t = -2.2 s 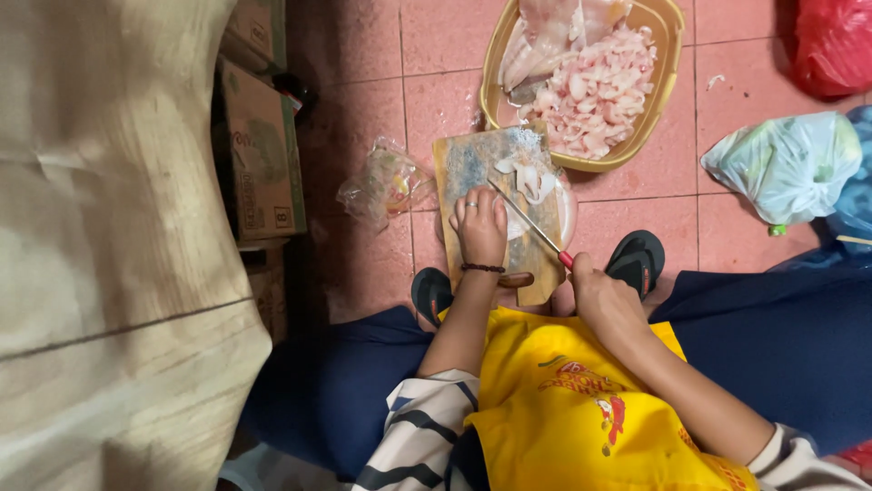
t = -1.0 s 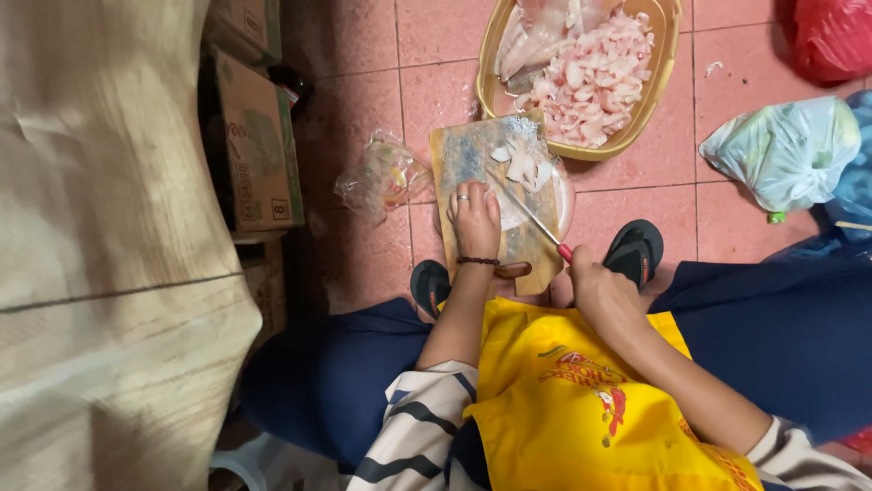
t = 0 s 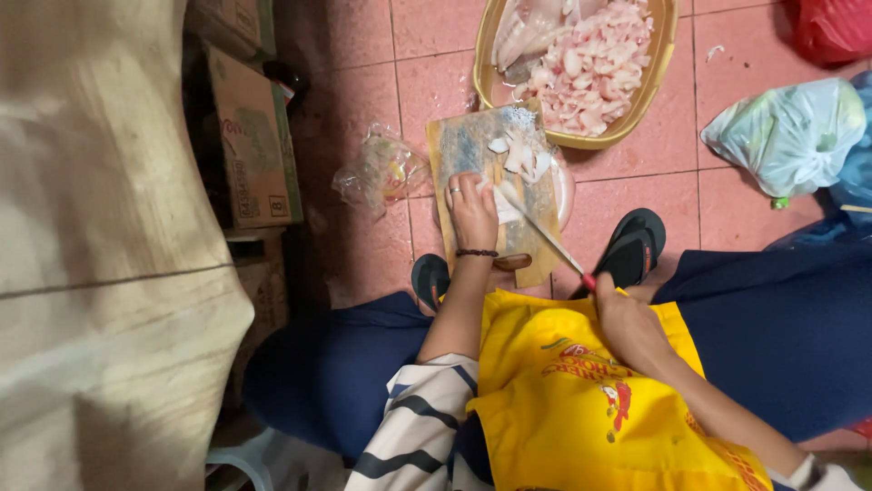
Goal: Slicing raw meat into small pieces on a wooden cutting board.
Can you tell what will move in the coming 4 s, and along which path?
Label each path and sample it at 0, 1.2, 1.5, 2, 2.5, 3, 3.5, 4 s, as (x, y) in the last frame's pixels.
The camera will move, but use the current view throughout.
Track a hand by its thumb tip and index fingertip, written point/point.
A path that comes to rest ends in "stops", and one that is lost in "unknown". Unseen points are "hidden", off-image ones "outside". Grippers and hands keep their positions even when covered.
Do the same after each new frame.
red-handled kitchen knife: (552, 241) (535, 191) (531, 194) (497, 169) (562, 255) (526, 202) (522, 200) (515, 206)
left hand: (492, 185)/(483, 182) (503, 175)/(489, 161) (502, 167)/(494, 163) (493, 165)/(483, 164) (491, 168)/(481, 166) (491, 173)/(488, 169) (488, 171)/(486, 166) (489, 169)/(483, 165)
right hand: (602, 301)/(601, 290) (575, 237)/(579, 237) (574, 246)/(574, 246) (535, 216)/(533, 212) (606, 310)/(607, 300) (567, 261)/(569, 249) (559, 265)/(568, 254) (546, 275)/(552, 251)

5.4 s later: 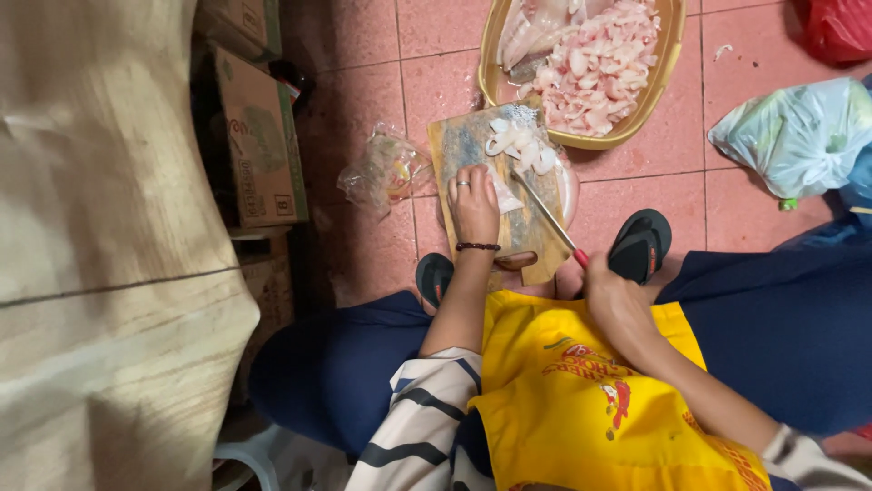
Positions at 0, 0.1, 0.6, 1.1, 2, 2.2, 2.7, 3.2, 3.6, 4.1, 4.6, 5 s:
red-handled kitchen knife: (553, 222) (529, 210) (495, 175) (562, 236) (521, 210) (499, 186) (539, 246) (531, 215) (511, 202) (534, 233) (527, 210) (514, 210)
right hand: (599, 279)/(596, 274) (565, 265)/(572, 261) (535, 219)/(530, 218) (598, 292)/(600, 284) (565, 265)/(564, 260) (531, 238)/(532, 238) (574, 313)/(584, 290) (565, 270)/(580, 265) (561, 251)/(557, 240) (576, 289)/(578, 265) (572, 269)/(573, 256) (568, 260)/(559, 247)

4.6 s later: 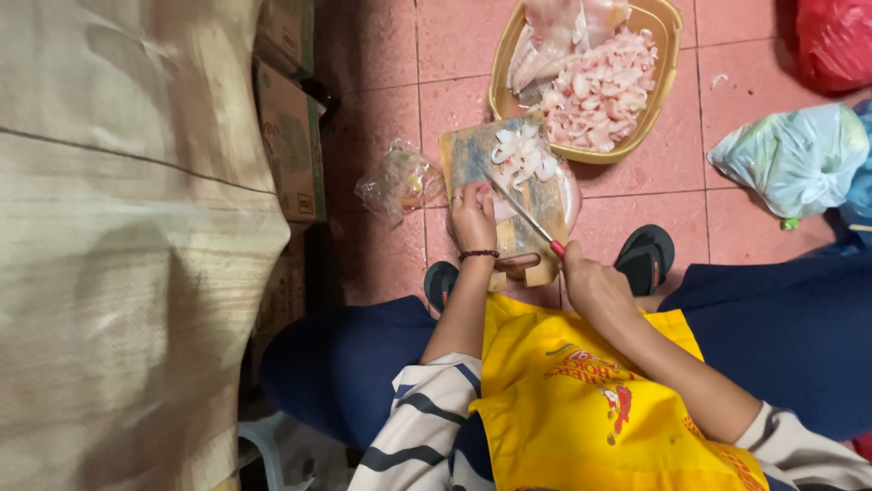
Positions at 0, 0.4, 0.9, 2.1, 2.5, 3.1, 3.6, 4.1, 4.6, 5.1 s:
red-handled kitchen knife: (529, 218) (516, 217) (534, 247) (513, 222) (554, 230) (497, 204) (535, 252) (520, 229) (501, 207) (503, 213)
right hand: (571, 273)/(573, 262) (567, 263)/(558, 252) (570, 306)/(571, 290) (539, 281)/(547, 262) (597, 291)/(601, 279) (539, 247)/(535, 243) (577, 313)/(580, 296) (567, 276)/(565, 268) (535, 251)/(539, 246) (525, 253)/(534, 252)

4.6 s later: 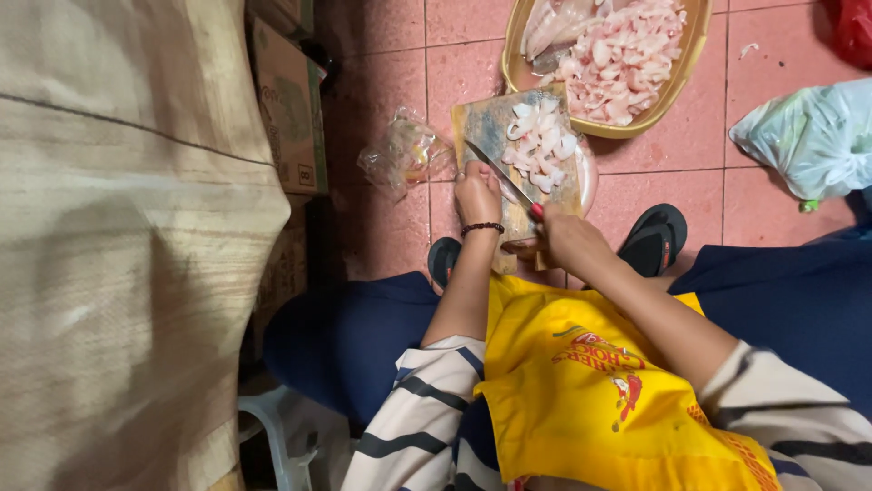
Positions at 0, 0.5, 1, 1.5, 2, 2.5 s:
red-handled kitchen knife: (510, 183) (512, 189) (547, 234) (598, 159) (840, 6) (799, 8)
raw meat fillet piece: (505, 190) (504, 190) (499, 191) (503, 161) hidden hidden
small pile of raw meat slices: (541, 142) (541, 142) (541, 142) (541, 142) (545, 121) (541, 121)
left hand: (494, 180)/(487, 174) (493, 180)/(487, 175) (488, 178)/(483, 175) (509, 174)/(503, 146) (553, 161)/(558, 133) (532, 138)/(533, 120)
right hand: (543, 229)/(548, 225) (534, 232)/(543, 231) (588, 291)/(596, 278) (636, 211)/(642, 207) (848, 78)/(846, 92) (822, 70)/(830, 78)

